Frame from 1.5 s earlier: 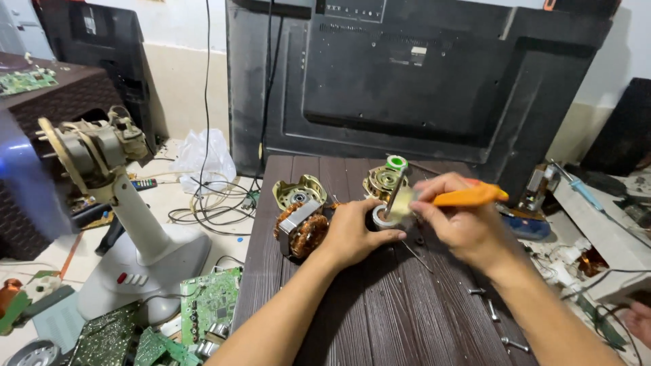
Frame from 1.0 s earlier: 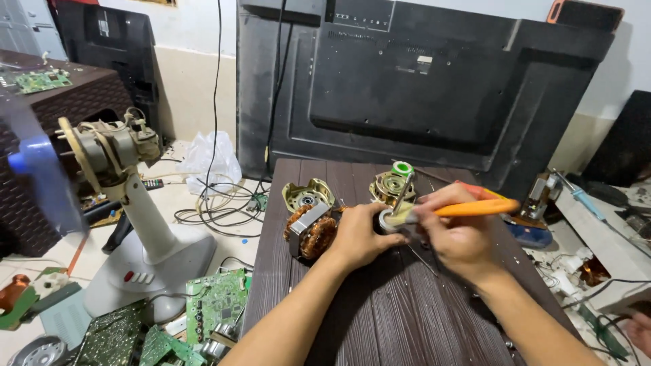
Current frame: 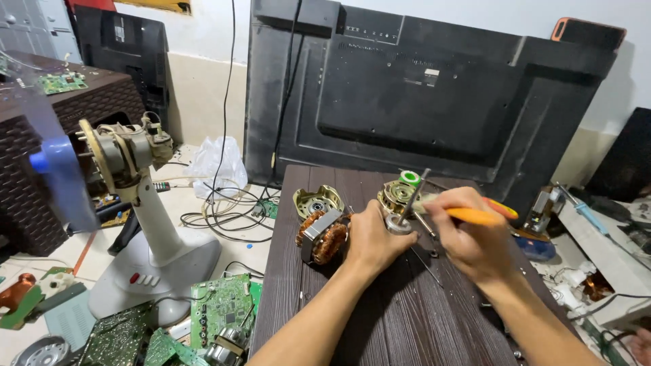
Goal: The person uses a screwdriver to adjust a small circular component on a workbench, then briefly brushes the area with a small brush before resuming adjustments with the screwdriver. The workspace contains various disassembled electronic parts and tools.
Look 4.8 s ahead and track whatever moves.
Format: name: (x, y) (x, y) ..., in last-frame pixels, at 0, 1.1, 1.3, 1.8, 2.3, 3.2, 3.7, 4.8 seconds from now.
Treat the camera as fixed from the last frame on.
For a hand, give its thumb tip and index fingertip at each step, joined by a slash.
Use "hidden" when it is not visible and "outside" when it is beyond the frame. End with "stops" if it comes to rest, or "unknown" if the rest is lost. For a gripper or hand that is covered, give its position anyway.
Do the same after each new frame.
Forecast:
orange-handled paintbrush: (458, 213) (476, 204) (466, 204) (486, 209) (487, 219) (483, 228) (452, 212) (451, 222)
left hand: (420, 236)/(388, 221) (412, 242)/(394, 210) (407, 245)/(393, 212) (413, 255)/(407, 217) (415, 241)/(394, 199) (413, 230)/(406, 214) (419, 236)/(398, 216) (410, 235)/(394, 212)
right hand: (426, 204)/(431, 213) (450, 192)/(447, 202) (432, 195)/(435, 205) (461, 193)/(452, 211) (447, 206)/(451, 215) (442, 214)/(438, 220) (423, 202)/(426, 207) (422, 213)/(416, 217)

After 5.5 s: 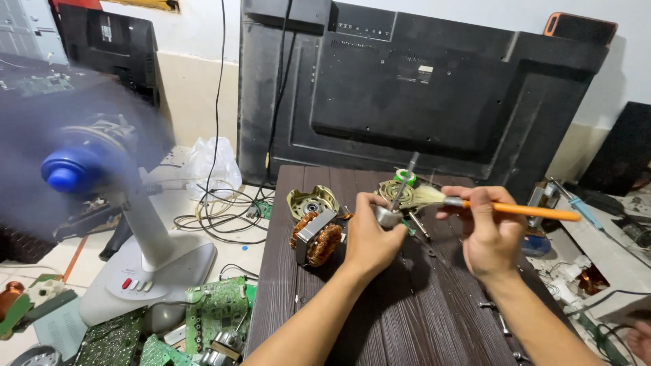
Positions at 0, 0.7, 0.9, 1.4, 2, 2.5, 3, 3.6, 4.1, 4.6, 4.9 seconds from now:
metal motor rotor with shaft: (389, 213) (382, 216) (384, 215) (382, 218) (388, 224) (396, 238) (391, 240) stops
orange-handled paintbrush: (496, 207) (458, 247) (474, 220) (449, 213) (466, 213) (493, 255) stops
green-handled screwdriver: (410, 230) (410, 230) (410, 230) (410, 230) (410, 230) (429, 242) (484, 189) (457, 220) (453, 237) (451, 241) (451, 243)
left hand: (399, 231)/(385, 206) (398, 232)/(371, 168) (399, 230)/(367, 167) (404, 234)/(370, 178) (420, 243)/(406, 198) (413, 266)/(420, 215) (414, 274)/(405, 238) (412, 256)/(405, 235) stops
right hand: (481, 186)/(465, 197) (417, 243)/(414, 242) (434, 205)/(434, 210) (414, 206)/(416, 213) (444, 224)/(458, 216) (430, 245)/(429, 239) (452, 208)/(453, 200) (403, 233)/(412, 228) (400, 240)/(411, 243) (402, 245)/(414, 248) (408, 249)/(418, 250)

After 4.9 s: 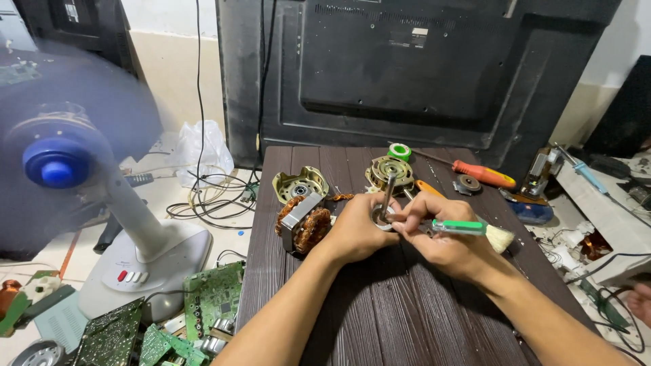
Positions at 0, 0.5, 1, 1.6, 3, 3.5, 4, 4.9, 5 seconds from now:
left hand: (409, 238)/(400, 218) (406, 237)/(404, 196) (405, 236)/(395, 204) (405, 232)/(394, 206) (407, 245)/(404, 217) stops
right hand: (401, 228)/(412, 229) (401, 213)/(409, 216) (402, 219)/(412, 221) (397, 228)/(407, 230) (399, 225)/(408, 232) (397, 227)/(405, 230) (400, 224)/(409, 227) (404, 230)/(410, 231) (400, 225)/(408, 225)

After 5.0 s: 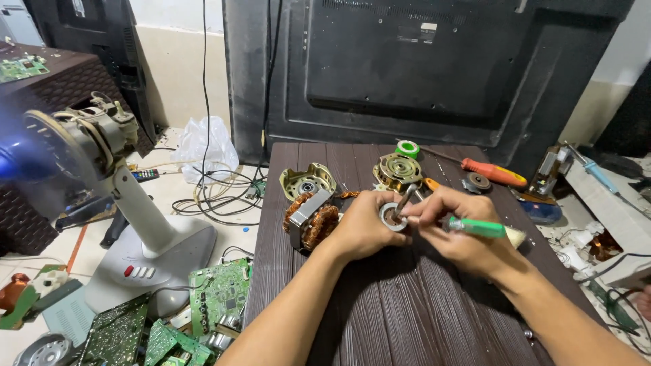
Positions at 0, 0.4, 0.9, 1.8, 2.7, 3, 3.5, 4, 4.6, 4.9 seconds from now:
metal motor rotor with shaft: (394, 216) (392, 215) (397, 212) (402, 222) (398, 220) (398, 221) (399, 227) stops
left hand: (407, 240)/(411, 215) (409, 239)/(414, 213) (419, 237)/(413, 208) (421, 253)/(411, 214) (419, 248)/(403, 213) (413, 253)/(407, 217) (413, 262)/(411, 225) stops
right hand: (410, 223)/(419, 223) (411, 226)/(420, 227) (414, 221)/(420, 219) (416, 229)/(421, 225) (416, 233)/(419, 232) (413, 232)/(420, 226) (419, 234)/(423, 231) (420, 238)/(419, 233) (416, 234)/(421, 231) (413, 232)/(418, 231)

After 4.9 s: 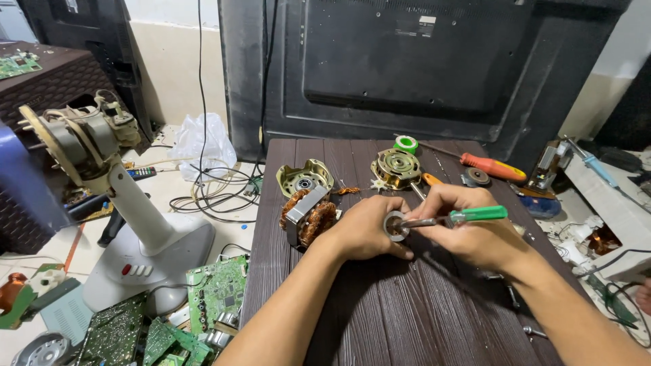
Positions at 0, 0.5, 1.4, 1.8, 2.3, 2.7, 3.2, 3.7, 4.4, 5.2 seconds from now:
green-handled screwdriver: (459, 217) (453, 223) (460, 216) (449, 226) (451, 219) (454, 218) (451, 222) (453, 227) (455, 217) (456, 212)
left hand: (410, 259)/(407, 225) (411, 259)/(407, 227) (410, 259)/(406, 226) (411, 258)/(401, 229) (410, 258)/(406, 228) (411, 258)/(406, 227) (412, 256)/(404, 231) (412, 257)/(404, 214) (417, 246)/(407, 212) (415, 247)/(406, 217)
right hand: (412, 228)/(417, 227) (412, 238)/(419, 237) (416, 226)/(417, 224) (410, 231)/(415, 235) (410, 228)/(417, 224) (416, 230)/(419, 227) (405, 232)/(414, 234) (411, 228)/(417, 233) (426, 220)/(426, 218) (413, 219)/(420, 222)

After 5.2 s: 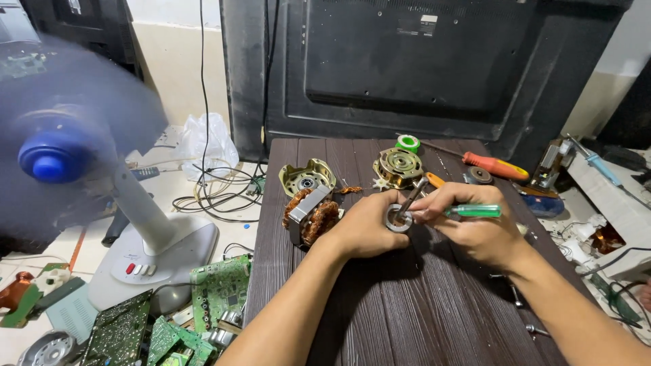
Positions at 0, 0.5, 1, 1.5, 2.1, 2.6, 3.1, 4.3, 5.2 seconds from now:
left hand: (417, 245)/(408, 216) (421, 245)/(401, 206) (411, 240)/(417, 206) (415, 240)/(418, 218) (409, 243)/(413, 226) (406, 240)/(403, 210) (406, 249)/(405, 219) (408, 247)/(402, 221) (410, 239)/(410, 211)

